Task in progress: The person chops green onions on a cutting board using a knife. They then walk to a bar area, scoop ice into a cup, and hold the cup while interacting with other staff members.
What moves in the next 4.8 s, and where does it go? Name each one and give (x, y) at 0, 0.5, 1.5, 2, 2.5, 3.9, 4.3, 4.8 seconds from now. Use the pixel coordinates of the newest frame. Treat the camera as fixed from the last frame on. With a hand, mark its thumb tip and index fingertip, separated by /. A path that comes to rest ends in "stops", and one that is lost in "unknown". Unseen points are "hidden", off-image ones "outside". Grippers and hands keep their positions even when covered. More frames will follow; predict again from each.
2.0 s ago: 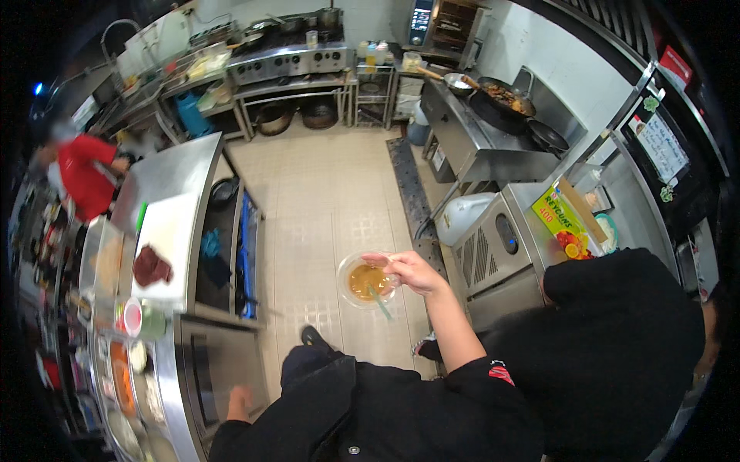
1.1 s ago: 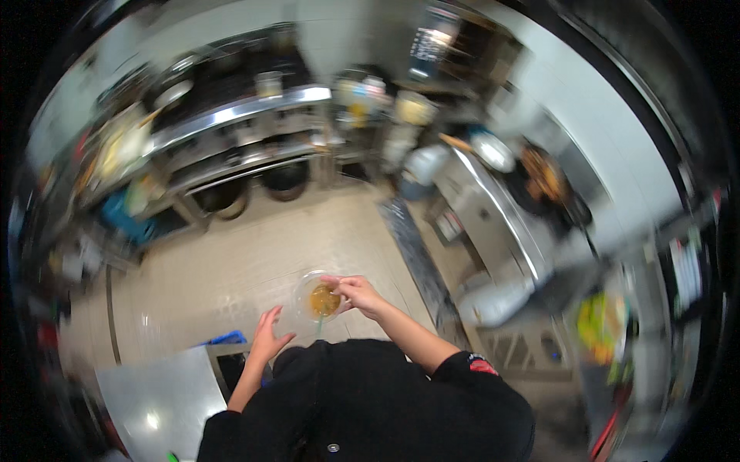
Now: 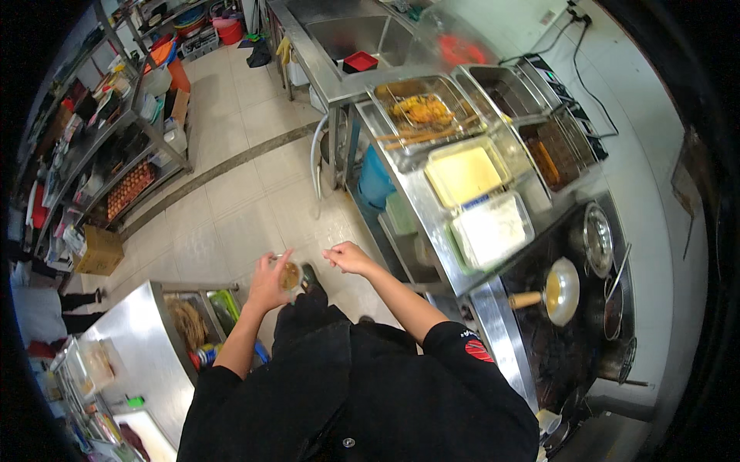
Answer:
clear plastic cup of coffee: (287, 276) (234, 156) (198, 66) (193, 27) (168, 39) (100, 74) (94, 67) (89, 61)
gray patterned curtain: hidden hidden (98, 60) (98, 60) (98, 60) (96, 44) (78, 60) hidden
translucent drinking straw: hidden hidden hidden (196, 24) (170, 36) hidden hidden hidden
left hand: (292, 296)/(290, 250) (235, 171)/(237, 138) (202, 68)/(194, 62) (198, 28)/(192, 24) (173, 38)/(165, 39) (102, 74)/(99, 73) (104, 59)/(105, 54) (88, 62)/(88, 59)
right hand: (323, 255)/(333, 264) (318, 185)/(314, 203) (268, 53)/(273, 58) (215, 4)/(213, 7) (213, 23)/(215, 24) (96, 49)/(102, 42) (74, 70)/(75, 70) (86, 47)/(84, 49)

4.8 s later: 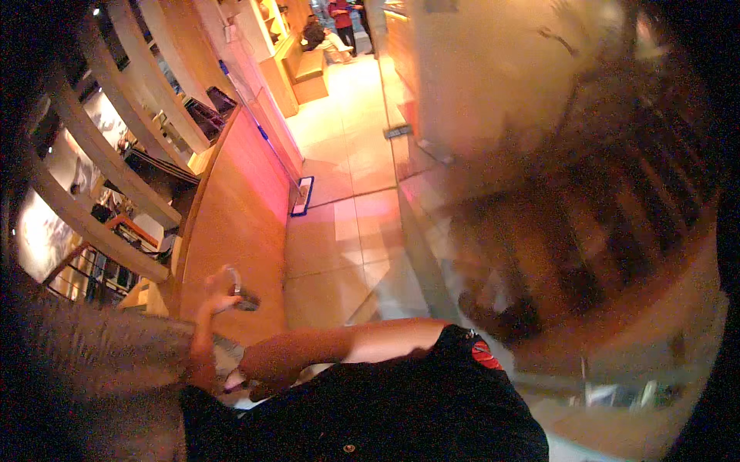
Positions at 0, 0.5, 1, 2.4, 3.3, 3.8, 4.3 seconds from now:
clear plastic cup of coffee: (239, 293) (250, 264) (302, 159) (420, 69) (469, 60) (485, 51) (488, 49)
translucent drinking straw: hidden hidden hidden hidden (474, 61) (490, 51) hidden
left hand: (240, 303)/(227, 271) (255, 263)/(241, 244) (306, 165)/(301, 150) (415, 73)/(425, 67) (466, 61)/(474, 60) (484, 53)/(488, 48) (489, 51)/(489, 47)
right hand: (249, 393)/(231, 389) (297, 64)/(291, 74) (321, 26)/(313, 31) (437, 83)/(441, 83) (495, 61)/(505, 72) (512, 60)/(522, 69) (518, 63)/(525, 69)

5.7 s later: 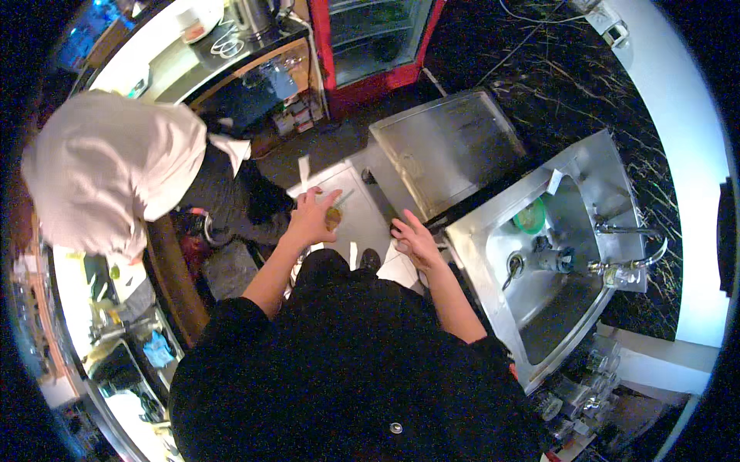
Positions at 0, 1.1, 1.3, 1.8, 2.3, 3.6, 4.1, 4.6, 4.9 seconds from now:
clear plastic cup of coffee: (328, 216) (394, 70) (407, 62) (431, 81) (429, 63) (445, 70) (426, 128) (406, 135) (409, 126)
steel sliding ice bin lid: (421, 159) (458, 137) (465, 130) (472, 115) (470, 126) (424, 151) (430, 148) stops
steel sliding ice bin lid: (476, 134) (476, 134) (476, 134) (476, 134) (476, 134) (476, 134) (476, 134) (470, 130) (453, 144)
translucent drinking straw: (343, 198) hidden hidden hidden hidden hidden hidden hidden (396, 132)
left hand: (330, 238)/(338, 191) (380, 76)/(412, 66) (392, 63)/(423, 65) (414, 80)/(447, 90) (414, 66)/(447, 70) (428, 71)/(463, 77) (411, 113)/(444, 132) (478, 127)/(489, 126) (453, 138)/(464, 139)
right hand: (399, 232)/(406, 211) (437, 152)/(433, 153) (447, 149)/(446, 151) (380, 137)/(381, 142) (432, 134)/(439, 141) (396, 146)/(400, 155) (421, 133)/(418, 140) (398, 135)/(395, 138) (401, 125)/(395, 124)

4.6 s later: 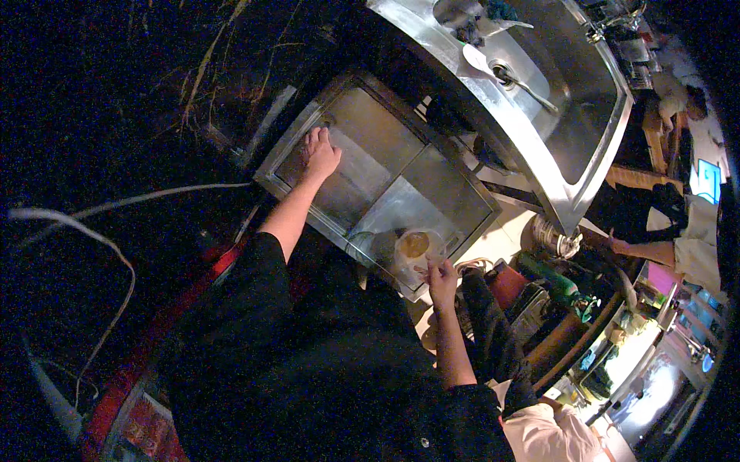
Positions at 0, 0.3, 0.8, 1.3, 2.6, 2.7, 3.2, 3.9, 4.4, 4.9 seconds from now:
clear plastic cup of coffee: (419, 251) (426, 262) (420, 272) (373, 240) (301, 195) (303, 194) (277, 200) (275, 185) (317, 162) (312, 159)
steel sliding ice bin lid: (345, 156) (389, 180) (383, 184) stops
metal ice scoop: hidden (333, 174) (333, 174) (333, 174) (359, 141) (368, 138) (348, 168) (343, 158) (367, 158) (380, 149)
left hand: (335, 147)/(324, 129) (385, 185)/(374, 167) (366, 184)/(372, 167) (379, 258)/(370, 211) (308, 226)/(290, 162) (309, 224)/(294, 161) (291, 224)/(269, 177) (294, 205)/(255, 166) (332, 184)/(306, 139) (325, 179)/(300, 136)
right hand: (430, 262)/(430, 263) (440, 276)/(437, 281) (435, 284)/(430, 286) (393, 246)/(393, 246) (357, 159)/(359, 160) (359, 156)/(361, 157) (351, 172)/(354, 170) (366, 158)/(368, 156) (405, 153)/(407, 150) (413, 140)/(417, 147)

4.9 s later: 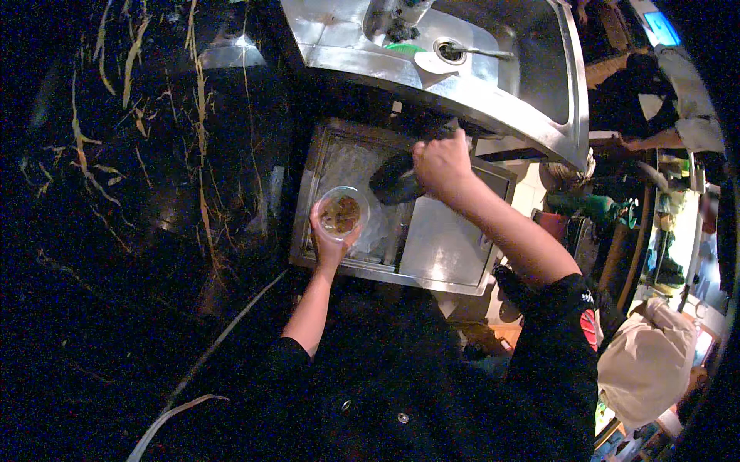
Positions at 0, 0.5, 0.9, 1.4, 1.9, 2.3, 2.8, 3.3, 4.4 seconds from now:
clear plastic cup of coffee: (341, 214) (310, 238) (307, 234) (310, 243) (315, 234) (353, 211) (347, 207) (337, 229) (345, 242)
steel sliding ice bin lid: (404, 225) (404, 225) (404, 225) (404, 225) (404, 225) (404, 225) (404, 225) (413, 206) (396, 198)
metal ice scoop: (399, 179) (375, 175) (346, 205) (351, 211) (364, 181) (390, 190) (408, 173) (369, 197) hidden
translucent drinking straw: hidden hidden (290, 208) (291, 209) (293, 210) (297, 213) (303, 216) (309, 219) (344, 200)
left hand: (361, 225)/(320, 199) (333, 248)/(286, 227) (326, 245)/(287, 223) (331, 249)/(290, 230) (340, 240)/(295, 227) (377, 224)/(331, 199) (364, 221)/(321, 198) (355, 246)/(308, 219) (362, 260)/(318, 209)
right hand: (421, 156)/(426, 160) (372, 180)/(374, 170) (356, 213)/(357, 212) (370, 217)/(369, 216) (388, 171)/(387, 167) (416, 171)/(414, 167) (435, 169)/(436, 166) (402, 218)/(400, 209) (417, 234)/(419, 228)

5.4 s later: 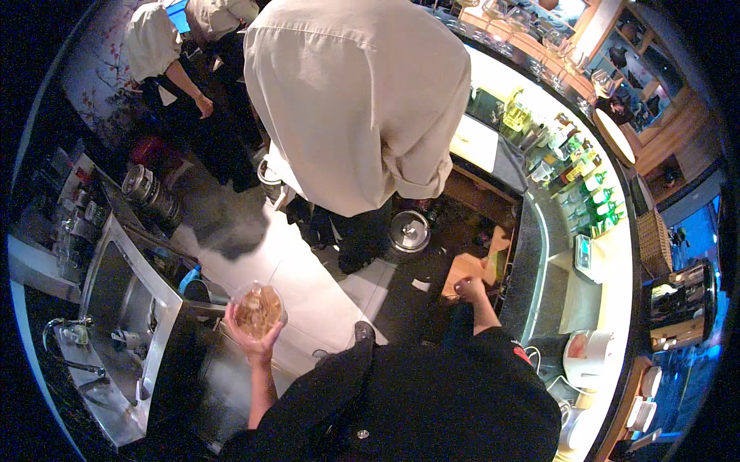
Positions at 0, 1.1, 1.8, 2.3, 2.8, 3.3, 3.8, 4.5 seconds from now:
clear plastic cup of coffee: (257, 311) (187, 151) (203, 101) (192, 81) (182, 83) (174, 87) (171, 86) (193, 87)
translucent drinking straw: hidden (177, 137) (180, 73) (165, 55) (155, 64) (151, 70) (150, 71) (187, 67)
left hand: (280, 324)/(230, 301) (200, 180)/(188, 136) (198, 119)/(205, 88) (184, 102)/(197, 65) (172, 105)/(189, 68) (162, 109)/(181, 72) (159, 107)/(179, 70) (180, 98)/(204, 76)
right hand: (456, 284)/(458, 285) (192, 124)/(208, 117) (177, 83)/(167, 77) (144, 66)/(140, 64) (145, 74)/(140, 71) (144, 79)/(137, 75) (136, 82)/(132, 77) (189, 71)/(188, 61)

